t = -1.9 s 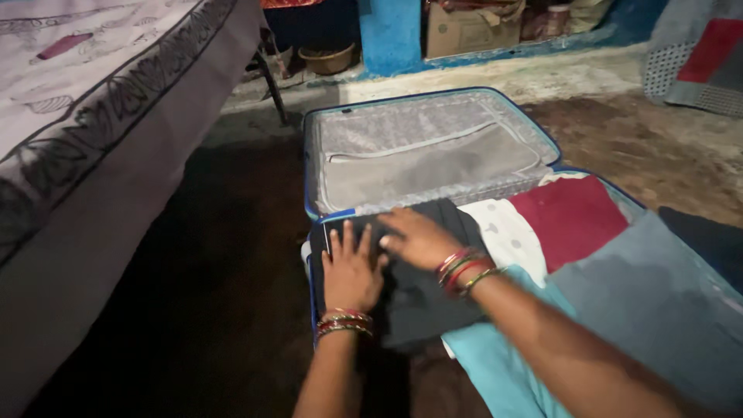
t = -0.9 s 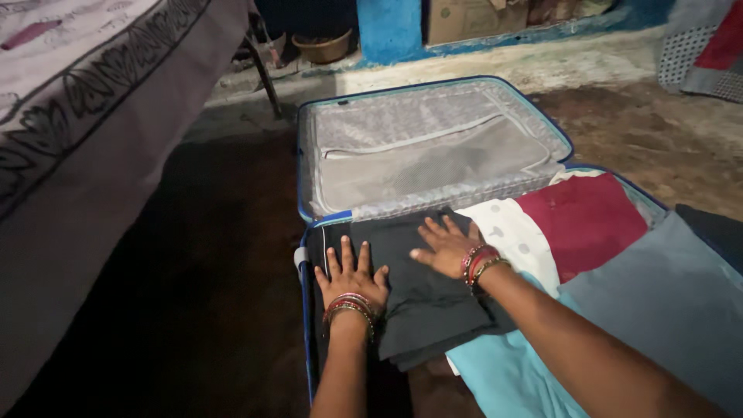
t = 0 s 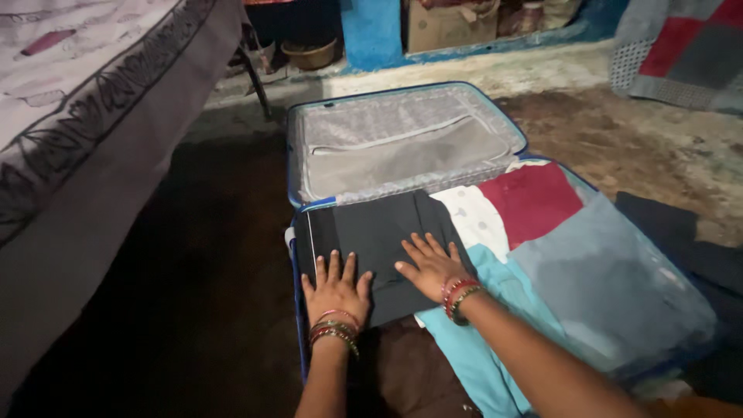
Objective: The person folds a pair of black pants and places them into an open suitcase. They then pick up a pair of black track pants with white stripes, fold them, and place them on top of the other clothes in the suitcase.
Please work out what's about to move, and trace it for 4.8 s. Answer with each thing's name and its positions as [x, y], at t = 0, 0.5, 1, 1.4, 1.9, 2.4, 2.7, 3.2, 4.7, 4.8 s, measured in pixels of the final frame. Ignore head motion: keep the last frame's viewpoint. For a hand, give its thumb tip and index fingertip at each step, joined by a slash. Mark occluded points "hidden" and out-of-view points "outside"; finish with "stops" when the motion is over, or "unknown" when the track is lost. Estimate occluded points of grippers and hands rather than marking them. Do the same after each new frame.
black track pants with white stripes: [697, 267] [697, 267] [697, 267] [697, 267] [697, 267] [697, 267] [697, 267] [697, 267] [632, 201] [621, 234]
left hand: [369, 275]/[350, 253] [388, 326]/[376, 280] [384, 325]/[376, 280] [390, 327]/[373, 280] [391, 317]/[373, 279] [398, 283]/[380, 278] [467, 272]/[445, 264] [653, 276]/[635, 240] [456, 116]/[474, 132] [415, 132]/[435, 145]
right hand: [399, 266]/[407, 240] [399, 323]/[388, 279] [409, 331]/[399, 284] [414, 337]/[402, 290] [411, 339]/[401, 290] [433, 286]/[434, 260] [494, 265]/[497, 240] [660, 250]/[672, 228] [608, 249]/[623, 208] [607, 226]/[613, 201]

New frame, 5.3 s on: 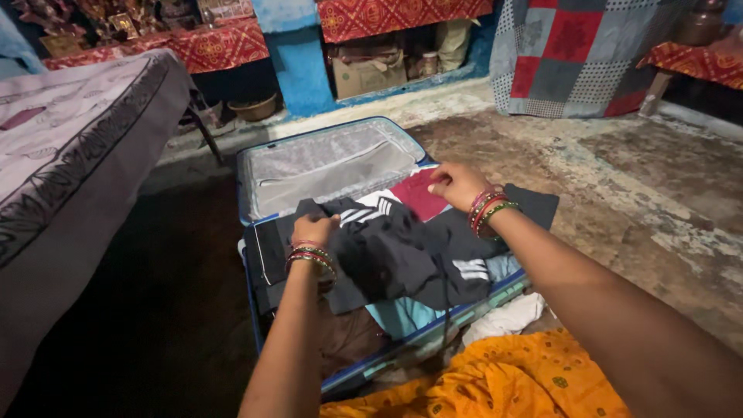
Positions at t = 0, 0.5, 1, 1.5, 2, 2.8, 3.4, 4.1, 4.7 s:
black track pants with white stripes: [401, 253] [412, 249] [425, 230] [409, 229] [391, 236] [369, 182] [367, 196] [380, 214] [375, 202]
left hand: [337, 217]/[324, 222] [366, 230]/[357, 227] [402, 209]/[409, 189] [315, 216]/[312, 207] [287, 203]/[276, 205] [246, 146]/[233, 137] [212, 160]/[215, 144] [338, 94]/[346, 90] [332, 95]/[325, 53]
right hand: [430, 188]/[436, 178] [454, 243]/[448, 226] [437, 176]/[435, 178] [474, 166]/[467, 164] [458, 190]/[458, 171] [462, 79]/[482, 63] [474, 73]/[453, 53] [352, 122]/[350, 79] [377, 121]/[372, 80]

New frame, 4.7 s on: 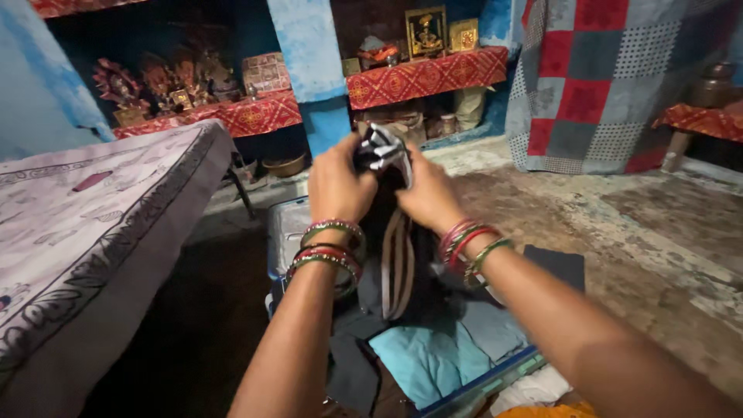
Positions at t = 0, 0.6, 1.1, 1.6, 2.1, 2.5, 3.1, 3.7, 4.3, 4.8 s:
black track pants with white stripes: [401, 261] [377, 230] [393, 282] [391, 289] [379, 281] [356, 259] [334, 275] [337, 268] [348, 264] [333, 267]
left hand: [365, 172]/[360, 140] [232, 131]/[211, 120] [279, 195]/[272, 173] [346, 216]/[329, 190] [334, 190]/[322, 171] [247, 160]/[233, 138] [247, 158]/[234, 135] [247, 157]/[232, 133] [230, 169]/[216, 153] [226, 167]/[213, 148]
right hand: [402, 190]/[398, 156] [492, 200]/[492, 187] [446, 232]/[442, 210] [349, 224]/[340, 196] [355, 220]/[353, 197] [388, 253]/[382, 232] [349, 233]/[346, 220] [357, 227]/[356, 218] [408, 228]/[407, 220] [383, 302]/[377, 284]

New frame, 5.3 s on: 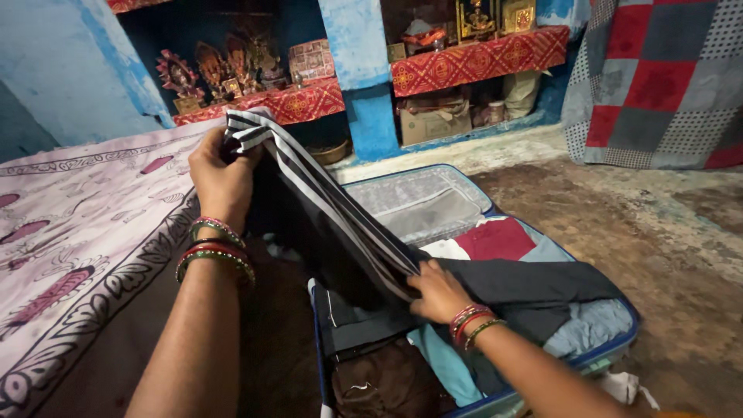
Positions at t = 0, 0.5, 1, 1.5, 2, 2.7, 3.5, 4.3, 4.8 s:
black track pants with white stripes: [366, 255] [382, 272] [399, 273] [430, 164] [441, 279] [446, 269] [421, 266] [414, 229] [416, 232]
left hand: [257, 148]/[247, 130] [235, 205]/[225, 195] [248, 217]/[237, 210] [250, 181]/[240, 169] [318, 279]/[309, 263] [424, 198]/[422, 188] [377, 172]/[373, 169] [337, 157]/[338, 161] [359, 189]/[360, 185]
right hand: [417, 305]/[413, 282] [468, 242]/[469, 235] [496, 237]/[489, 232] [528, 102]/[525, 94] [495, 194]/[486, 191] [460, 217]/[450, 194] [441, 249]/[448, 239] [469, 187]/[482, 184] [502, 180]/[499, 165]

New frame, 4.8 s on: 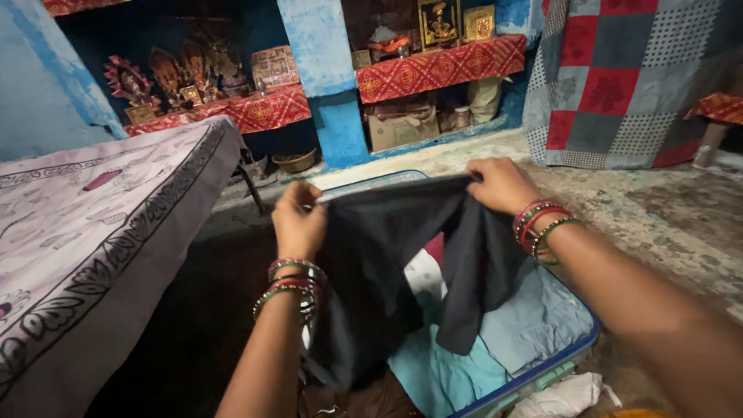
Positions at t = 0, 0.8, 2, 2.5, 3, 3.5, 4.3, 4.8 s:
black track pants with white stripes: [383, 244] [401, 286] [391, 206] [381, 201] [363, 167] [392, 228] [388, 242] [370, 185]
left hand: [321, 201]/[322, 196] [377, 218]/[387, 196] [340, 125]/[334, 129] [334, 79]/[331, 76] [304, 45]/[298, 40] [342, 151]/[344, 151] [337, 174]/[320, 184] [315, 113]/[317, 121]
right hand: [470, 187]/[466, 172] [398, 218]/[395, 213] [419, 82]/[406, 83] [432, 50]/[420, 53] [390, 13]/[385, 18] [430, 138]/[422, 139] [400, 149]/[403, 153] [415, 89]/[404, 83]

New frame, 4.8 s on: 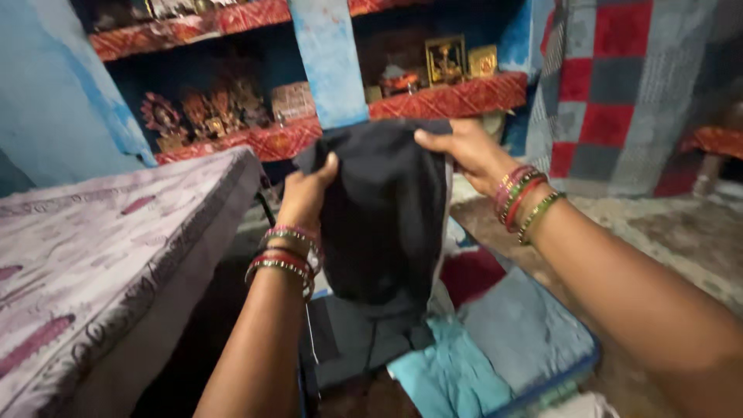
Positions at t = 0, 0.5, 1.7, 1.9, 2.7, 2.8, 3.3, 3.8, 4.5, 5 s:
black track pants with white stripes: [381, 215] [412, 309] [411, 343] [414, 344] [389, 329] [386, 324] [401, 283] [401, 276] [416, 331] [421, 339]
left hand: [334, 154]/[335, 159] [376, 263]/[364, 264] [367, 320]/[359, 342] [371, 334]/[360, 347] [450, 347]/[427, 289] [430, 332]/[419, 287] [382, 252]/[388, 240] [374, 235]/[380, 225] [359, 287]/[352, 279] [415, 313]/[397, 298]
right hand: [419, 136]/[410, 130] [446, 243]/[438, 243] [436, 307]/[433, 318] [442, 311]/[438, 315] [437, 300]/[432, 306] [431, 292]/[425, 298] [412, 282]/[427, 225] [441, 257]/[441, 238] [453, 263]/[444, 251] [450, 288]/[469, 301]

